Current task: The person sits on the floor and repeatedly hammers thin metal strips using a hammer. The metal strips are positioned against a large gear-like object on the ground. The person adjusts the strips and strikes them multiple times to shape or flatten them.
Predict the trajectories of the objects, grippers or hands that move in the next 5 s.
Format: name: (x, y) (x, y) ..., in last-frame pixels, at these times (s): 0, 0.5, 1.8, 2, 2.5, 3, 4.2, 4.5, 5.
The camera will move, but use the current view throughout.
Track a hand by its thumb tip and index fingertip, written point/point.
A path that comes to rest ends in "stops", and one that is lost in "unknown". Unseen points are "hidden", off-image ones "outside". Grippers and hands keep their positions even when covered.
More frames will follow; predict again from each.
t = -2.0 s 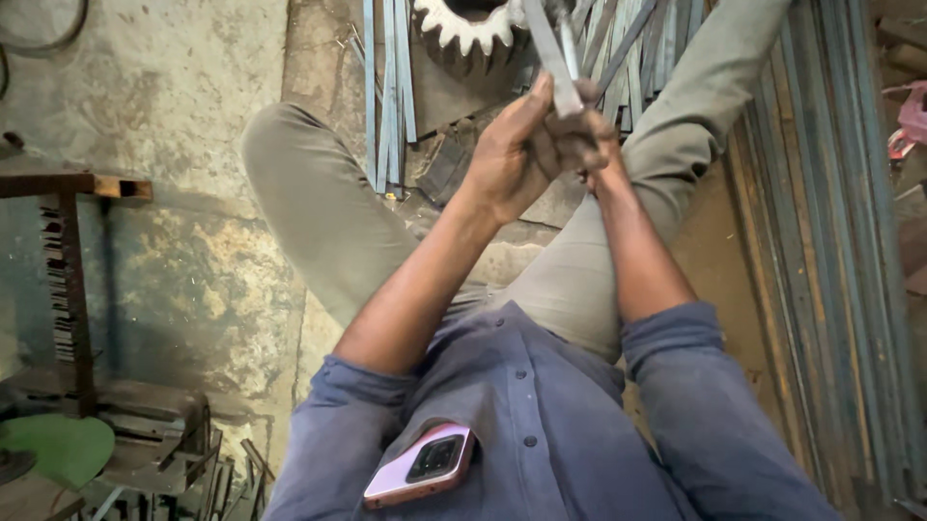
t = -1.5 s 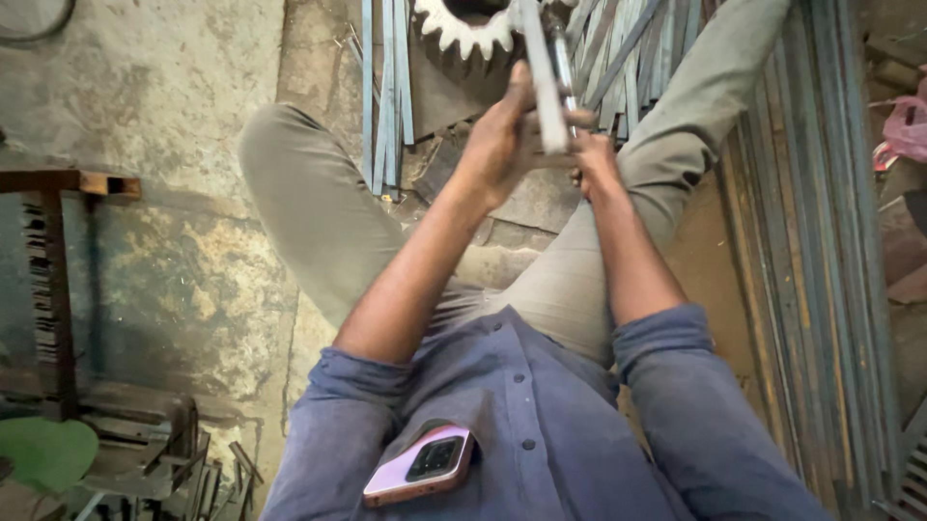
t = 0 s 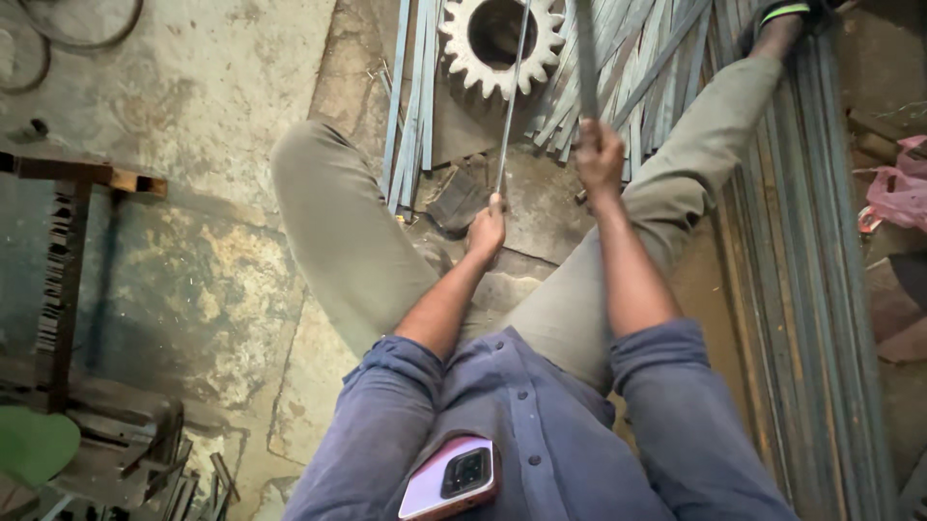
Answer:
metal-handled hammer: (588, 72) (574, 95) (594, 87) (598, 85) (691, 77) (605, 64) (577, 57) (555, 130) (494, 265)
flat grey metal strip: (513, 94) (509, 117) (570, 55) (522, 75) (521, 61) (527, 104) (502, 146) (496, 130) hidden
left hand: (495, 197)/(502, 209) (510, 194)/(516, 213) (561, 84)/(579, 127) (523, 148)/(519, 168) (500, 150)/(492, 143) (495, 175)/(493, 167) (487, 221)/(480, 230) (479, 209)/(475, 210) (542, 166)/(514, 141)
right hand: (586, 120)/(581, 140) (564, 164)/(580, 174) (578, 177)/(581, 156) (578, 166)/(587, 175) (647, 167)/(619, 167) (592, 133)/(599, 157) (577, 112)/(580, 132) (536, 187)/(553, 201) (487, 287)/(495, 296)

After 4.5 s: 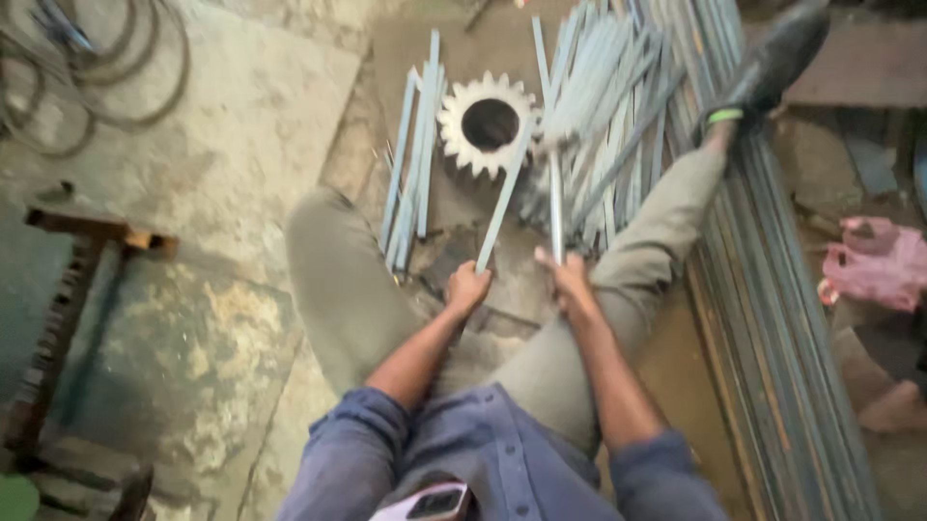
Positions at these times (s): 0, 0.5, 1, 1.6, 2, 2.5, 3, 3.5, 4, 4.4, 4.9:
metal-handled hammer: (556, 205) (496, 324) (515, 322) (506, 317) (505, 315) (506, 313) (499, 313) (503, 311) (498, 294) (495, 283) (497, 281)
flat grey metal strip: hidden hidden hidden hidden (398, 195) (401, 195) (393, 212) (393, 169) (462, 189) stops
left hand: (486, 270)/(481, 271) (544, 235)/(520, 213) (403, 242)/(371, 250) (398, 279)/(376, 271) (401, 280)/(372, 272) (403, 274)/(379, 271) (408, 271)/(384, 271) (418, 220)/(409, 222) (453, 253)/(435, 251) (456, 247)/(445, 249) (455, 251)/(455, 263)
right hand: (538, 254)/(553, 267) (489, 345)/(495, 354) (530, 345)/(533, 324) (522, 333)/(513, 331) (519, 329)/(510, 329) (520, 325)/(510, 327) (512, 323)/(507, 326) (513, 317)/(508, 322) (507, 297)/(503, 302) (502, 291)/(500, 295) (502, 286)/(502, 290)

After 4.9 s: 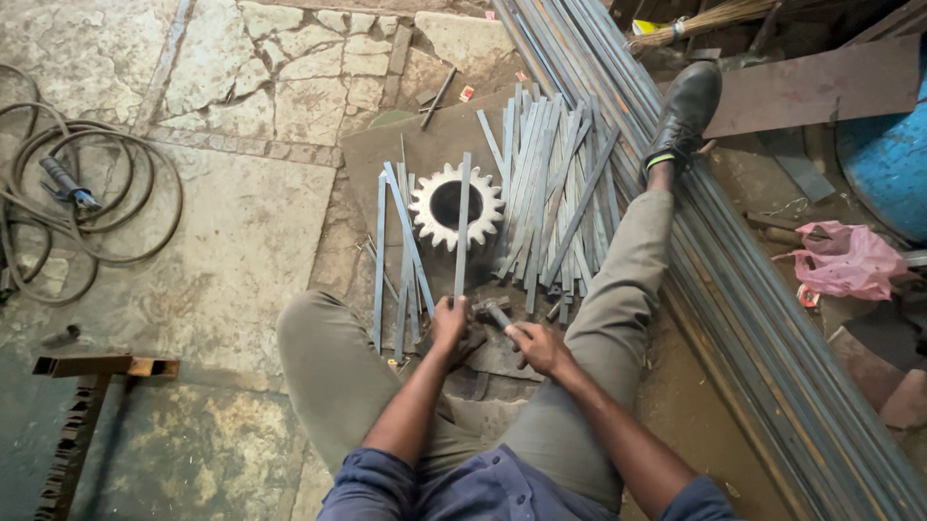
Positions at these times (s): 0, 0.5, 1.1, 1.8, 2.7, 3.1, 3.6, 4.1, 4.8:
metal-handled hammer: (504, 324) (506, 325) (504, 323) (504, 324) (505, 325) (505, 326) (509, 323) (527, 315) (542, 312)
flat grey metal strip: (462, 239) (463, 241) (461, 240) (462, 242) (463, 240) (465, 242) (468, 231) (500, 220) (518, 256)
left hand: (462, 296)/(462, 308) (467, 300)/(464, 307) (468, 302)/(463, 307) (469, 303)/(466, 308) (470, 303)/(466, 306) (469, 303)/(462, 307) (465, 294)/(472, 306) (496, 249)/(513, 251) (511, 238)/(522, 248)
right hand: (509, 329)/(509, 334) (509, 328)/(509, 331) (507, 327)/(508, 328) (508, 329)/(507, 330) (508, 330)/(507, 331) (509, 330)/(509, 334) (512, 328)/(512, 333) (531, 314)/(527, 319) (528, 330)/(521, 325)

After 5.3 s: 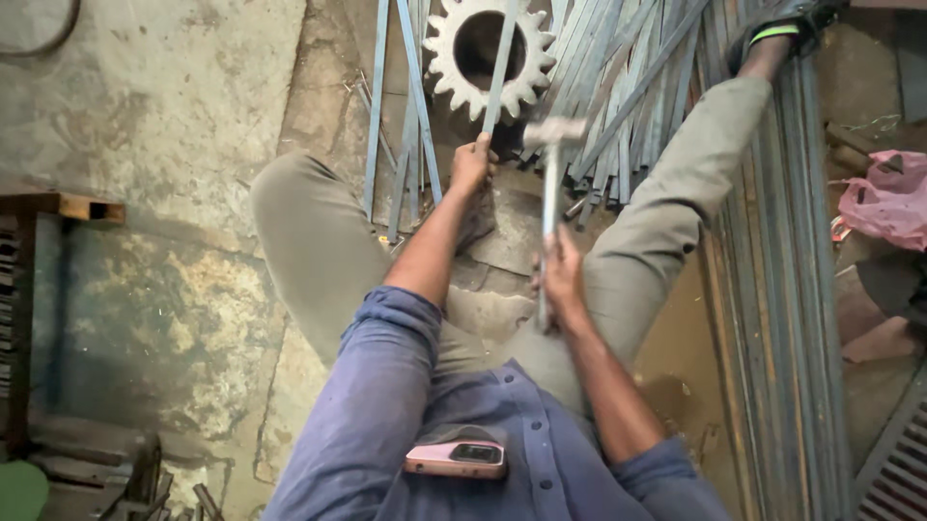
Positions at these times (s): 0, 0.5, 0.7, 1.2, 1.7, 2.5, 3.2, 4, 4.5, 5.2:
metal-handled hammer: (550, 203) (540, 119) (587, 84) (535, 129) (505, 147) (508, 150) (530, 141) (540, 137) (575, 115) (631, 25)
flat grey metal strip: (501, 69) (503, 109) (510, 86) (482, 96) (455, 115) (456, 126) (489, 23) (505, 46) (491, 115) (487, 156)
left hand: (485, 133)/(492, 160) (489, 145)/(490, 166) (487, 160)/(490, 182) (468, 182)/(468, 188) (451, 190)/(460, 219) (458, 198)/(470, 222) (484, 66)/(511, 68) (508, 86)/(517, 96) (480, 138)/(480, 155) (475, 187)/(468, 193)
right hand: (549, 235)/(548, 226) (552, 156)/(553, 163) (588, 134)/(574, 145) (544, 156)/(552, 164) (517, 173)/(522, 188) (519, 177)/(523, 189) (541, 167)/(539, 184) (549, 173)/(542, 197) (576, 166)/(561, 185) (618, 78)/(596, 90)

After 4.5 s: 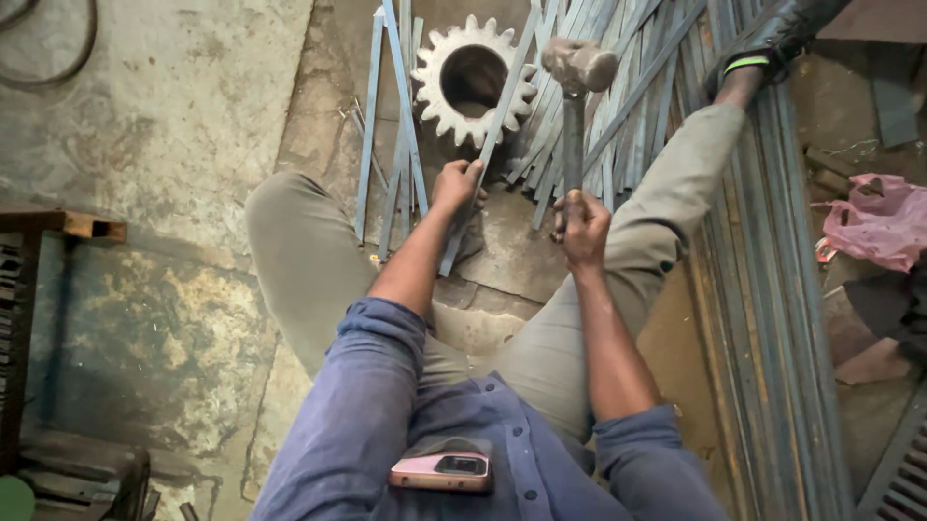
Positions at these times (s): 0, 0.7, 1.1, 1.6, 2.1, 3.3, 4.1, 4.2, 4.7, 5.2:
metal-handled hammer: (574, 142) (629, 61) (542, 121) (527, 159) (536, 152) (539, 142) (556, 156) (555, 154) (530, 164) (516, 159)
flat grey metal strip: (492, 137) (487, 177) (481, 172) outside (486, 155) (489, 111) outside outside (486, 51) (480, 69)
left hand: (481, 160)/(480, 176) (475, 207)/(467, 212) (467, 215)/(460, 224) (485, 79)/(484, 68) (465, 189)/(465, 214) (490, 155)/(490, 151) (544, 6)/(566, 23) (540, 0)/(576, 12) (493, 76)/(510, 92) (470, 145)/(473, 166)
right hand: (574, 191)/(559, 209) (616, 110)/(594, 120) (545, 154)/(550, 172) (532, 189)/(535, 209) (544, 184)/(540, 202) (536, 182)/(551, 185) (547, 185)/(561, 194) (546, 184)/(561, 191) (526, 200)/(545, 199) (527, 189)/(519, 217)

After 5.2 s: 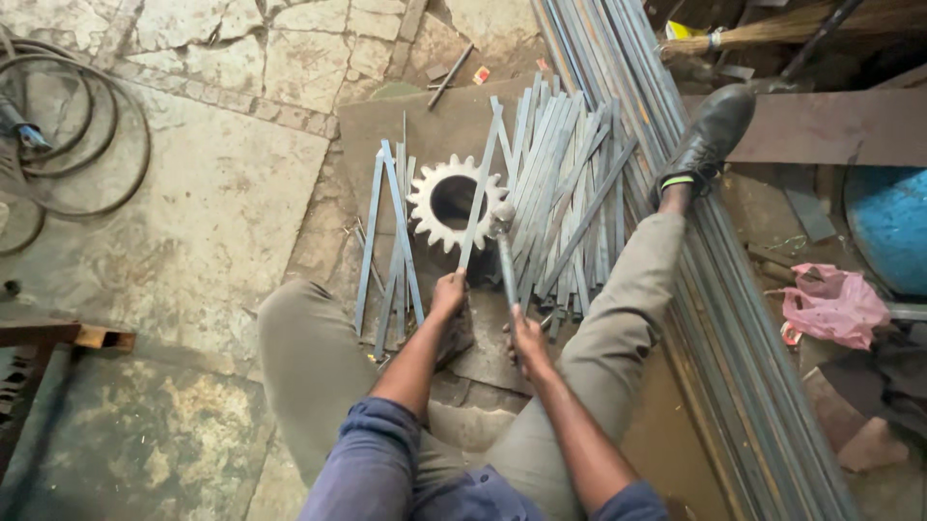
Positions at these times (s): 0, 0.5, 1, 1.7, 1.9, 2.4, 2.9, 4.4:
metal-handled hammer: (508, 275) (537, 259) (544, 219) (535, 245) (532, 246) (541, 258) (543, 269) (544, 261)
flat grey metal strip: (479, 195) (489, 176) (492, 200) (488, 224) (493, 202) (528, 154) (540, 165) (516, 247)
left hand: (467, 259)/(468, 277) (467, 249)/(471, 272) (467, 269)/(467, 290) (468, 298)/(472, 313) (479, 256)/(494, 261) (529, 173)/(548, 179) (536, 178)/(552, 189) (504, 276)/(502, 289)
right hand: (518, 304)/(509, 328) (544, 309)/(531, 330) (549, 263)/(542, 290) (545, 277)/(539, 309) (543, 277)/(535, 310) (550, 277)/(541, 311) (553, 286)/(540, 319) (554, 303)/(546, 330)

